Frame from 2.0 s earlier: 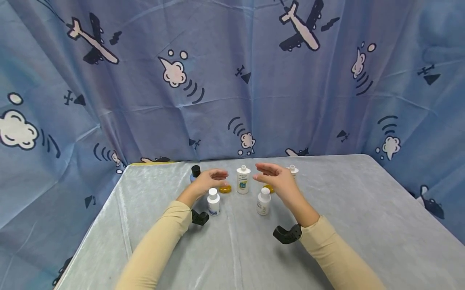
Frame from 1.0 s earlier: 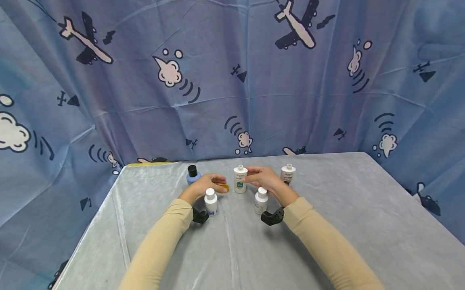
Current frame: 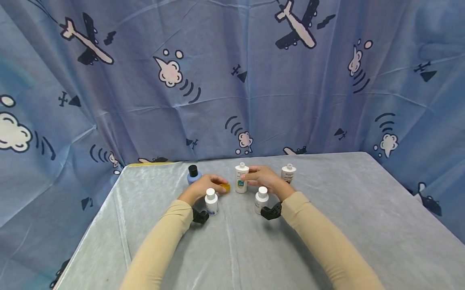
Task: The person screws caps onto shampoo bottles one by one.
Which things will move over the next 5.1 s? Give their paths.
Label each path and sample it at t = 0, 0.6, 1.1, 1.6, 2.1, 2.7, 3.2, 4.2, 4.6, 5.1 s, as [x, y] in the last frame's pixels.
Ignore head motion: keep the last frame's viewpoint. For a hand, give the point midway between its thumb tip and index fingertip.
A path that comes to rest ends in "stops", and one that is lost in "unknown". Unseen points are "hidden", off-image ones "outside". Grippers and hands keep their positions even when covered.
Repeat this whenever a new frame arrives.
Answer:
white shampoo bottle with teal label: [242, 179] [248, 161] [255, 171] [268, 182] [266, 188] [264, 193] [262, 196] [262, 203] stops
yellow bottle cap: [225, 188] [217, 169] [220, 163] [237, 173] [242, 174] [240, 177] [241, 179] [249, 187] stops
left hand: [234, 187] [228, 168] [228, 161] [246, 173] [249, 171] [247, 175] [250, 176] [256, 185] stops
right hand: [249, 173] [256, 157] [263, 164] [274, 175] [271, 179] [268, 185] [263, 187] [261, 196] stops

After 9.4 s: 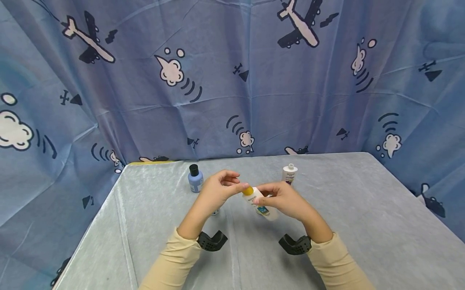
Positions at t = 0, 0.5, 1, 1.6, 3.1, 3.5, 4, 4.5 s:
left hand: [252, 180] [255, 185] [257, 187] [254, 186] [257, 185] stops

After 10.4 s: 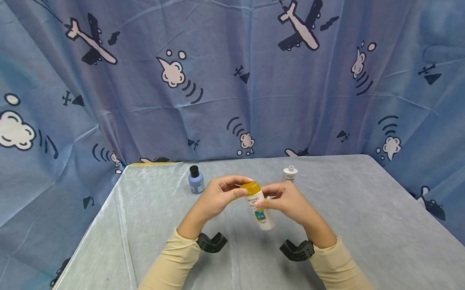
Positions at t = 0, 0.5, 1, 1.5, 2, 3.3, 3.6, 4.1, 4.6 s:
white shampoo bottle with teal label: [260, 209] [257, 205] [255, 205] [254, 202] [246, 183] [235, 180] stops
yellow bottle cap: [251, 188] [250, 183] [249, 182] [250, 180] [241, 164] [234, 165] stops
left hand: [258, 186] [259, 181] [258, 180] [257, 183] [249, 167] [241, 168] [241, 165] [253, 160] [268, 169]
right hand: [261, 199] [260, 194] [258, 193] [258, 191] [250, 173] [245, 170] [246, 167] [267, 154] [299, 154]

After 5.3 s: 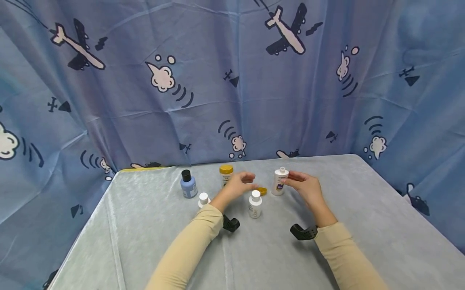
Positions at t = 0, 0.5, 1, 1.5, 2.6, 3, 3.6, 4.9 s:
white shampoo bottle with pink label: [280, 182] [280, 180] [280, 180] [281, 179] [286, 174] [286, 188] [274, 202] [268, 211]
yellow bottle cap: [261, 192] [261, 192] [261, 192] [261, 192] [251, 172] [241, 177] [236, 186] [241, 199]
left hand: [265, 181] [267, 186] [267, 189] [269, 189] [260, 171] [248, 173] [243, 184] [249, 196]
right hand: [292, 174] [290, 178] [287, 177] [286, 177] [279, 173] [272, 183] [263, 196] [258, 206]

